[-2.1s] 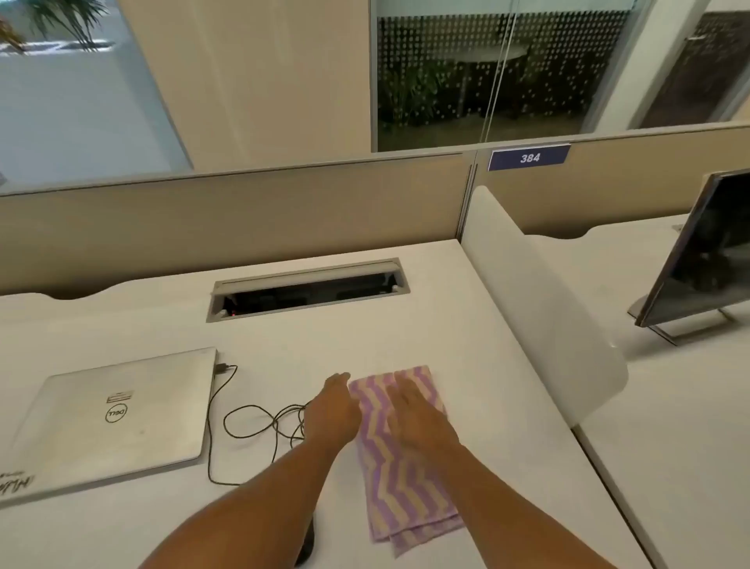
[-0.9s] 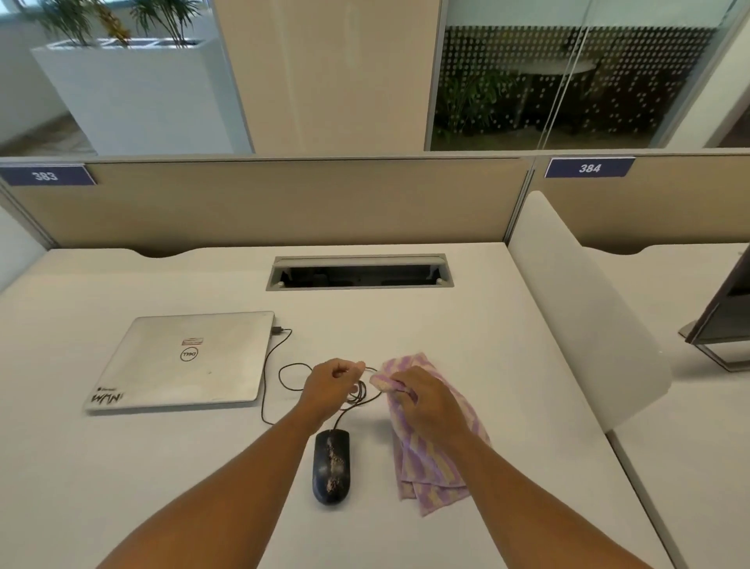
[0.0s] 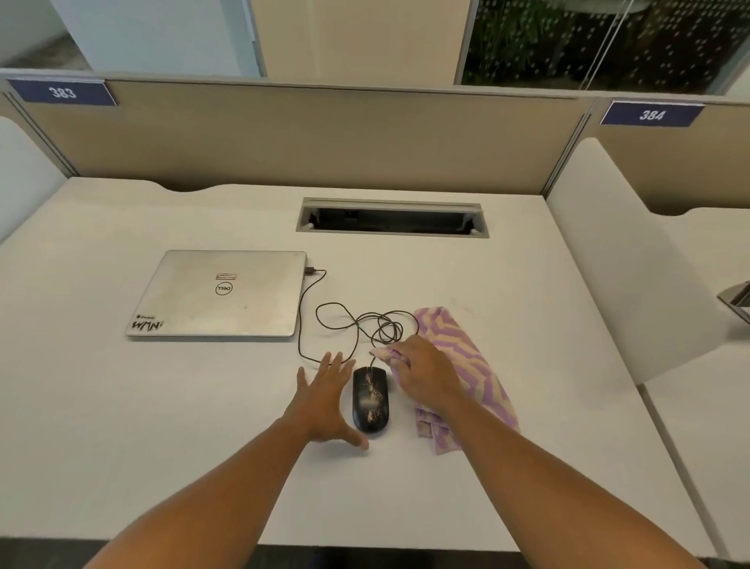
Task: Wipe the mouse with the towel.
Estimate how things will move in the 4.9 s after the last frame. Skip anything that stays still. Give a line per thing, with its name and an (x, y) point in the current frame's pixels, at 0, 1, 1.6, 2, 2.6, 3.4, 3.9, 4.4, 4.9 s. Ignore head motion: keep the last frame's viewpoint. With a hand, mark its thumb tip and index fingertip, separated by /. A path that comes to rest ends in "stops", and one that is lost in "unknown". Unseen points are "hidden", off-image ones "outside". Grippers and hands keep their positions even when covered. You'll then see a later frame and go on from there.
pink and yellow zigzag towel: (464, 375) (442, 374) (430, 381) (431, 389) (431, 390) (430, 377) (435, 381) (435, 385) (432, 387)
right hand: (392, 354)/(387, 352) (392, 364)/(388, 371) (381, 364)/(382, 374) (381, 395)/(363, 402) (376, 378)/(369, 376) (382, 369)/(372, 382) (387, 369)/(374, 369) (374, 370)/(369, 369) (381, 375)/(365, 377)

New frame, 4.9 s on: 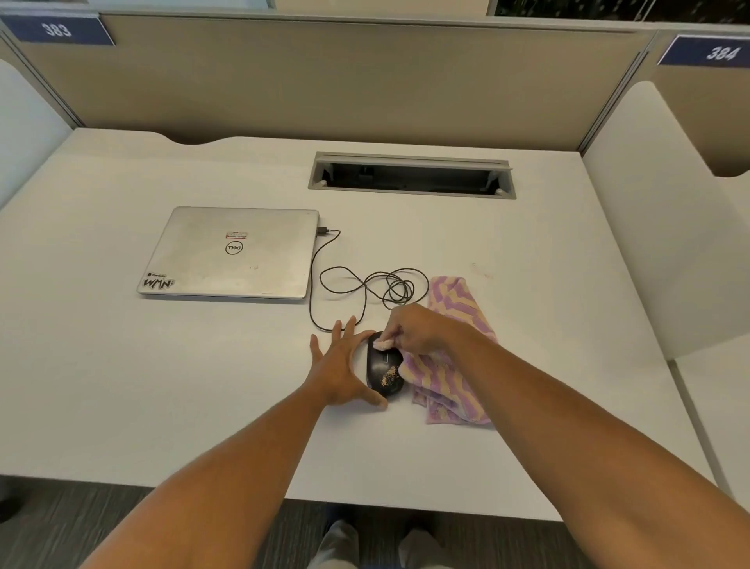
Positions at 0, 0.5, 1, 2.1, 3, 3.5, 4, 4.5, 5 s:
right hand: (395, 341)/(379, 342) (397, 341)/(385, 340) (399, 330)/(393, 324) (368, 363)/(369, 356) (385, 383)/(378, 382) (377, 360)/(372, 354) (399, 374)/(386, 377) (378, 391)/(375, 383) (393, 393)/(390, 393)

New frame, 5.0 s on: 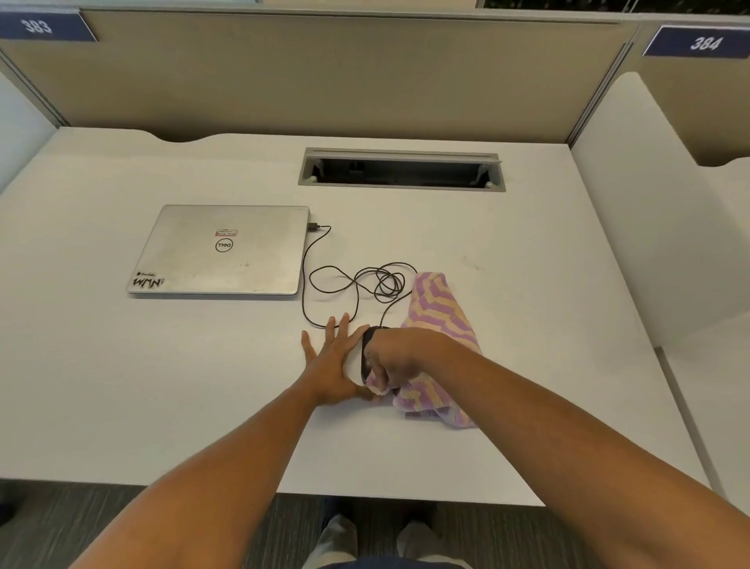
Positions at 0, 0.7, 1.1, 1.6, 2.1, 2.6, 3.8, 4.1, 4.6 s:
pink and yellow zigzag towel: (436, 338) (441, 340) (453, 342) (444, 343) (437, 342) (437, 344) (434, 342) (443, 346) (444, 345)
right hand: (386, 386)/(383, 386) (392, 386)/(385, 389) (394, 347)/(385, 340) (381, 349)/(371, 345) (367, 368)/(360, 366) (364, 345)/(363, 344) (373, 330)/(369, 336) (388, 325)/(381, 325) (387, 329)/(378, 330)

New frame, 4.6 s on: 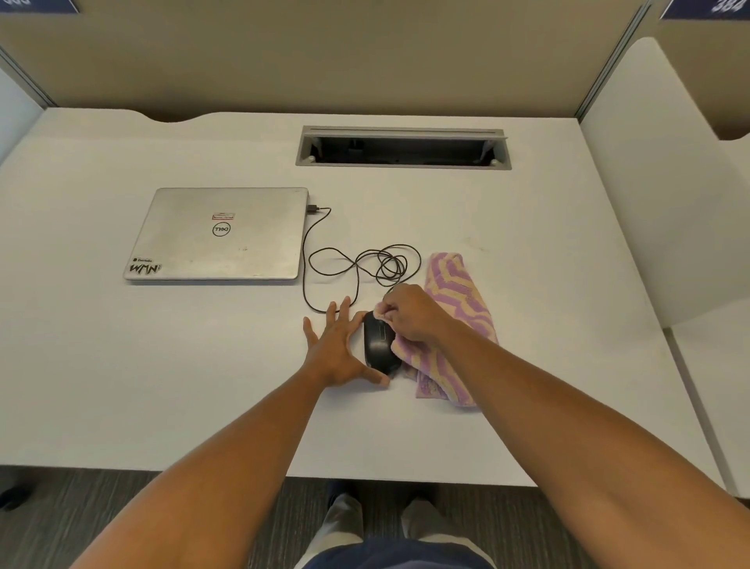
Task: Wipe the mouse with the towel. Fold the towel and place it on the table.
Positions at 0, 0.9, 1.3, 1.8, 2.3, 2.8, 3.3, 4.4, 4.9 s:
pink and yellow zigzag towel: (449, 328) (444, 335) (465, 325) (446, 322) (438, 328) (441, 332) (457, 336) (467, 301) (486, 235)
left hand: (391, 383)/(362, 308) (389, 382)/(362, 309) (390, 383)/(362, 309) (390, 384)/(371, 311) (388, 382)/(368, 310) (392, 381)/(370, 308) (391, 382)/(363, 309) (430, 243)/(427, 204) (494, 148)/(487, 167)
right hand: (390, 313)/(381, 314) (394, 377)/(383, 370) (413, 337)/(398, 335) (384, 361)/(373, 368) (369, 361)/(362, 361) (371, 324)/(364, 330) (412, 317)/(400, 314) (466, 213)/(463, 193) (514, 112)/(520, 99)

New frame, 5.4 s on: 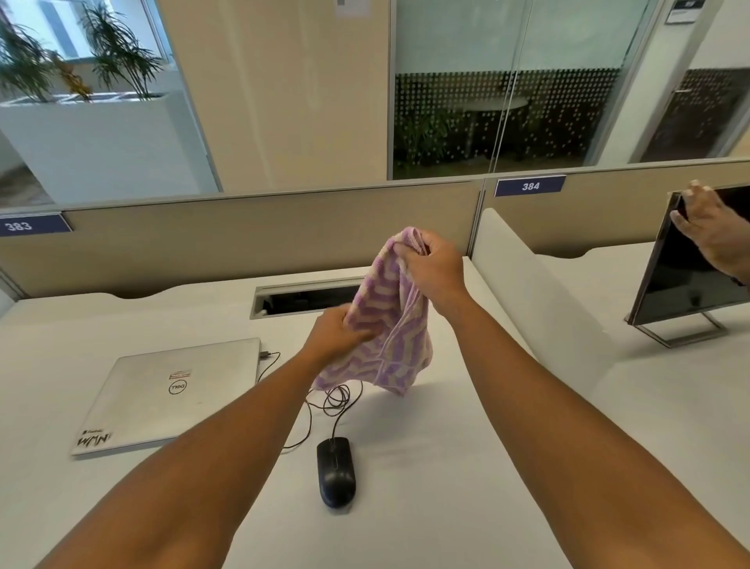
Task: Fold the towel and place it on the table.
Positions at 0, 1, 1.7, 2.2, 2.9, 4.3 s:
pink and yellow zigzag towel: (384, 319) (392, 346) (392, 371) (396, 351) (382, 356) (418, 425)
left hand: (380, 328)/(374, 325) (353, 282)/(346, 293) (375, 300)/(363, 308) (391, 298)/(398, 297) (378, 298)/(388, 296) (370, 367)/(372, 364)
right hand: (399, 241)/(401, 244) (451, 277)/(451, 280) (439, 305)/(442, 312) (404, 308)/(402, 300) (402, 320)/(408, 300) (434, 361)/(430, 358)

